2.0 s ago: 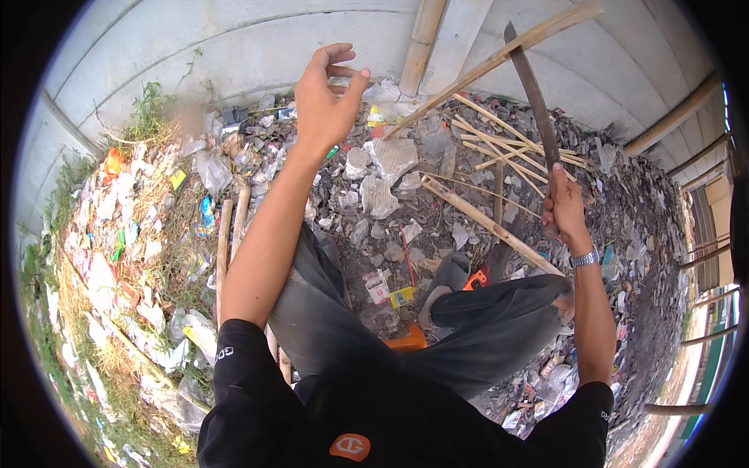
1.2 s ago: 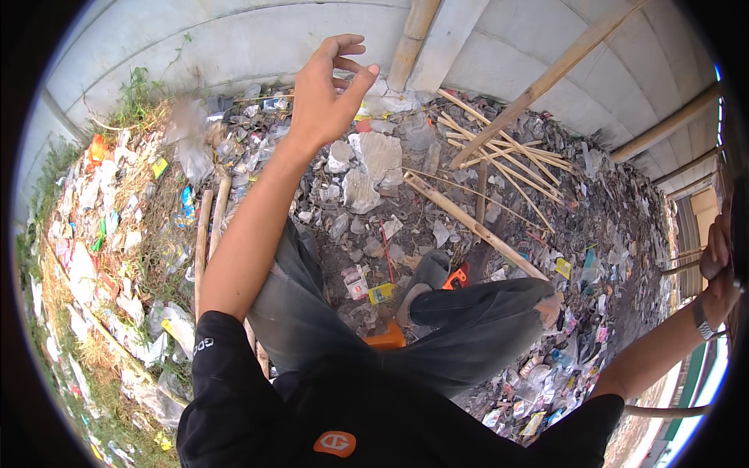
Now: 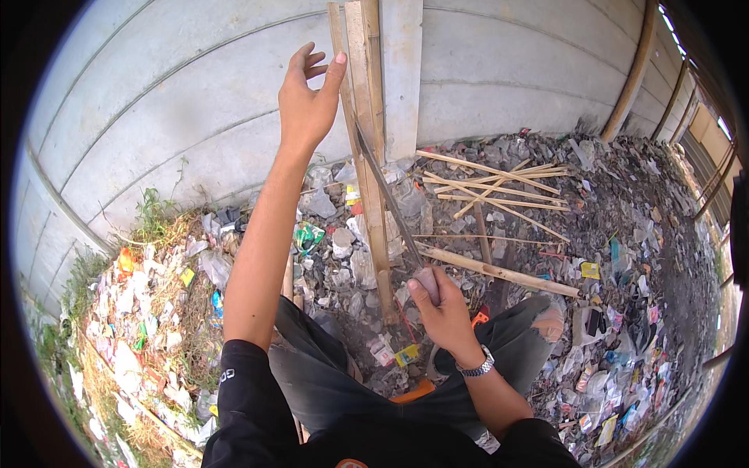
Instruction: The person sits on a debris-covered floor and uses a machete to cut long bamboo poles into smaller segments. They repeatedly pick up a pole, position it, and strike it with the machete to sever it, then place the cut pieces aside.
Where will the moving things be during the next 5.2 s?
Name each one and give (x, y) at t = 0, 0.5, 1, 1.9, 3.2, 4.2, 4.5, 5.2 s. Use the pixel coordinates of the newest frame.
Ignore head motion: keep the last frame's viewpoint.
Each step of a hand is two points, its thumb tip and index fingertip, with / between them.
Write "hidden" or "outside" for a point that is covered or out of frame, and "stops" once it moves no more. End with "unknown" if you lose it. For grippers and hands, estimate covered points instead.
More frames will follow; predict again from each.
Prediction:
machete: (396, 213) (385, 209) (363, 220) (377, 222) (380, 262) (358, 297) (383, 318) (400, 311)
flat bamboo slat: (370, 175) (354, 191) (346, 195) (365, 202) (362, 210) (287, 208) (286, 207) (273, 208)
narrow bamboo strip: hidden hidden hidden hidden hidden (301, 198) (308, 196) (409, 237)
left hand: (339, 60)/(317, 50) (331, 27)/(347, 40) (305, 33)/(301, 54) (311, 26)/(314, 30) unknown
right hand: (412, 286)/(418, 274) (397, 288)/(405, 305) (378, 282)/(388, 294) (358, 254)/(371, 273) (380, 289)/(385, 304) (359, 314)/(369, 326) (384, 330)/(390, 345) (387, 317)/(393, 340)

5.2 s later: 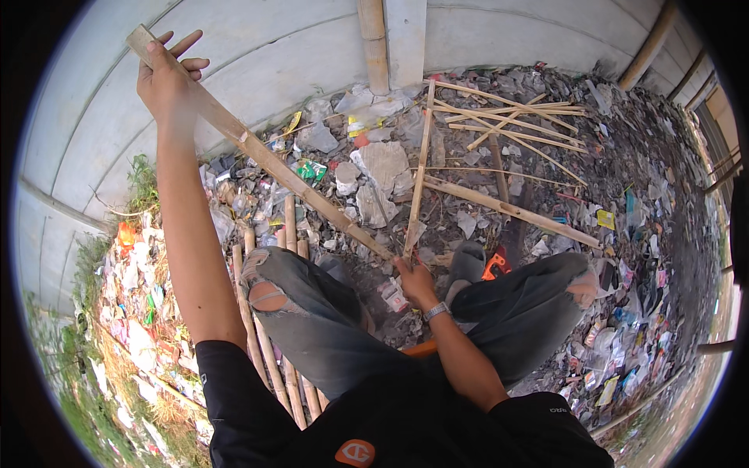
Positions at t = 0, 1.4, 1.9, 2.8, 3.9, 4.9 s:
machete: (412, 252) (417, 250) (444, 242) (442, 239) (416, 241) (429, 226)
flat bamboo slat: (258, 150) (522, 124) stops
narrow bamboo strip: (420, 170) (420, 153) (425, 151) (538, 152) stops
half-round bamboo pole: (513, 211) (513, 211) (513, 211) (518, 214) (435, 146) (332, 66)
left hand: (151, 43)/(169, 36) (406, 220)/(387, 215) (414, 226)/(404, 217) (464, 176)/(455, 162) (394, 159)/(403, 130) (349, 76)/(340, 81)
right hand: (398, 259)/(404, 284) (397, 266)/(386, 277) (420, 264)/(410, 273) (416, 265)/(405, 275) (385, 268)/(375, 282) (403, 248)/(399, 259)

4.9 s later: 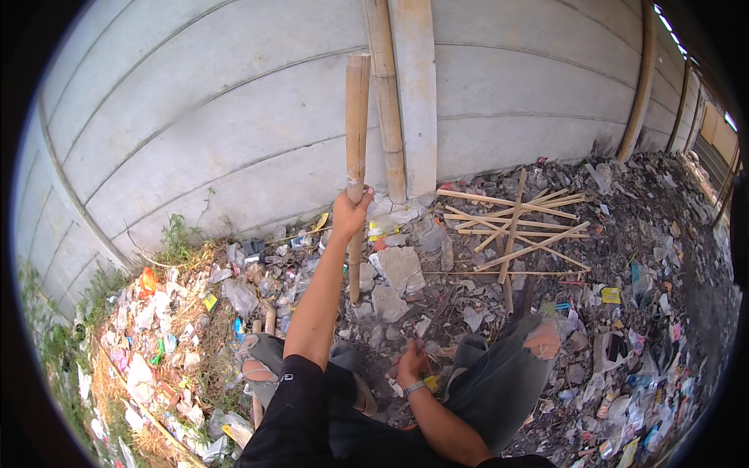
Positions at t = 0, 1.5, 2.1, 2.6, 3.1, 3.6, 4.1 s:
machete: (434, 319) (317, 115) (323, 111) (329, 111) (320, 105) (275, 109) (261, 129)
half-round bamboo pole: (356, 181) (301, 206) (317, 187) (319, 185) (313, 188) (263, 246) (254, 241)
left hand: (369, 189)/(362, 192) (343, 160)/(328, 158) (356, 161)/(341, 164) (358, 156)/(338, 165) (349, 155)/(324, 164) (292, 124)/(275, 127) (256, 109)/(251, 115)
right hand: (410, 339)/(406, 348) (326, 201)/(349, 127) (331, 193)/(356, 139) (341, 188)/(352, 139) (344, 178)/(354, 129) (315, 157)/(315, 105) (296, 179)/(296, 130)

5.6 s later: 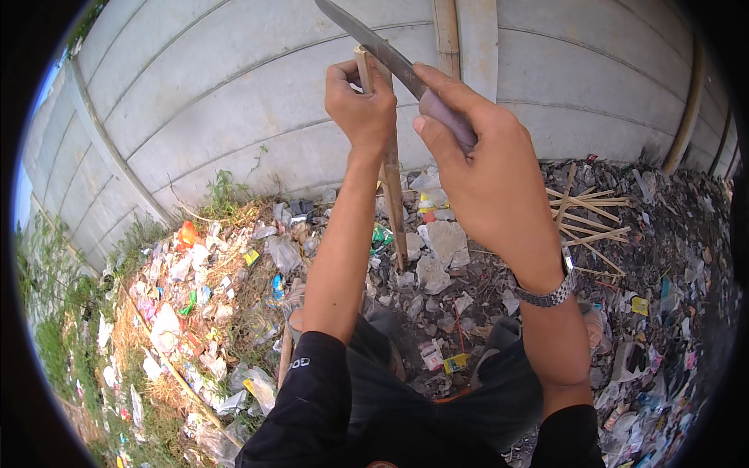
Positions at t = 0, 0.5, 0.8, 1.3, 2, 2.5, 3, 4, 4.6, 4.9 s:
machete: (396, 62) (407, 62) (409, 64) (398, 58) (423, 104) (461, 86) (456, 97) (449, 110) (498, 95) (539, 85)
half-round bamboo pole: (390, 164) (394, 164) (396, 166) (384, 159) (406, 151) (424, 134) (460, 142) (441, 127) (447, 123) (450, 120)
left hand: (374, 62)/(362, 71) (380, 60)/(371, 69) (383, 61)/(373, 67) (408, 189)/(385, 171) (408, 203)/(391, 184) (415, 204)/(406, 200) (471, 143)/(450, 132) (415, 149)/(398, 138) (377, 194)/(354, 177) (364, 164)/(347, 153)
right hand: (429, 125)/(427, 82) (446, 126)/(444, 86) (440, 132)/(439, 85) (437, 132)/(434, 90) (456, 167)/(458, 127) (499, 150)/(502, 110) unknown

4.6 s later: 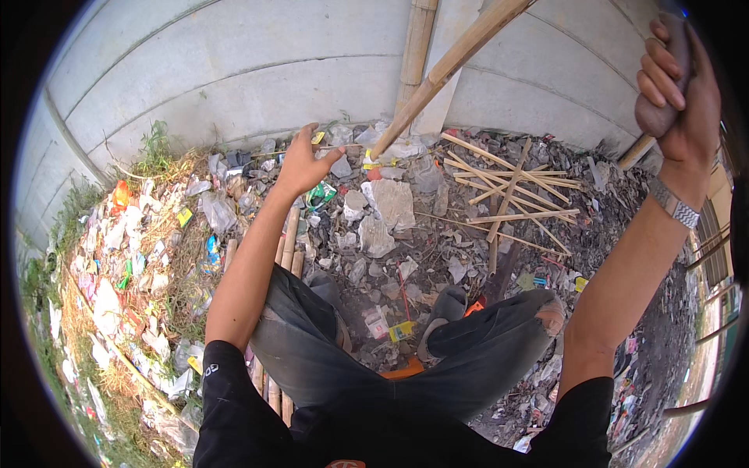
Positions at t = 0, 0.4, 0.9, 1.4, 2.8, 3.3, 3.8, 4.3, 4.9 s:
machete: (517, 65) (569, 71) (640, 90) hidden (446, 121) (392, 142) (390, 124) (385, 191) (386, 171)
half-round bamboo pole: (443, 78) (449, 75) (457, 71) hidden (431, 75) (387, 89) (387, 86) (372, 97) (353, 76)
left hand: (340, 147)/(315, 124) (331, 110)/(312, 96) (309, 123)/(290, 105) (313, 123)/(294, 103) (351, 100)/(331, 82) outside outside outside outside

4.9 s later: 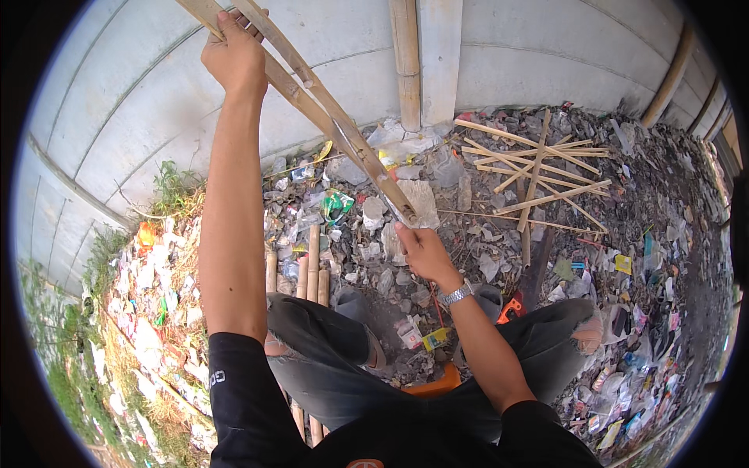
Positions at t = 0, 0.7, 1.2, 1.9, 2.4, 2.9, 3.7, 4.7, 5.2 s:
machete: (377, 187) (391, 165) (514, 70) outside (446, 143) (466, 132) (393, 161) (407, 224) (414, 209)
half-round bamboo pole: (307, 99) (343, 114) (400, 88) (400, 88) (450, 81) (466, 62) (354, 90) (308, 100) (287, 122)
thin bamboo strip: hidden hidden hidden hidden hidden hidden (366, 75) (344, 96) (498, 173)
left hand: (222, 15)/(245, 12) outside (284, 82)/(247, 63) (288, 122)/(255, 105) (279, 126)/(251, 117) (381, 50)/(328, 27) outside/(339, 18) (259, 32)/(281, 45) (230, 59)/(249, 66)
right hand: (399, 224)/(411, 253) (405, 196)/(424, 220) (534, 96)/(539, 160) (581, 10)/(586, 65) (461, 168)/(467, 197) (474, 186)/(483, 203) (408, 228)/(414, 225) (413, 240)/(418, 264) (424, 228)/(421, 251)

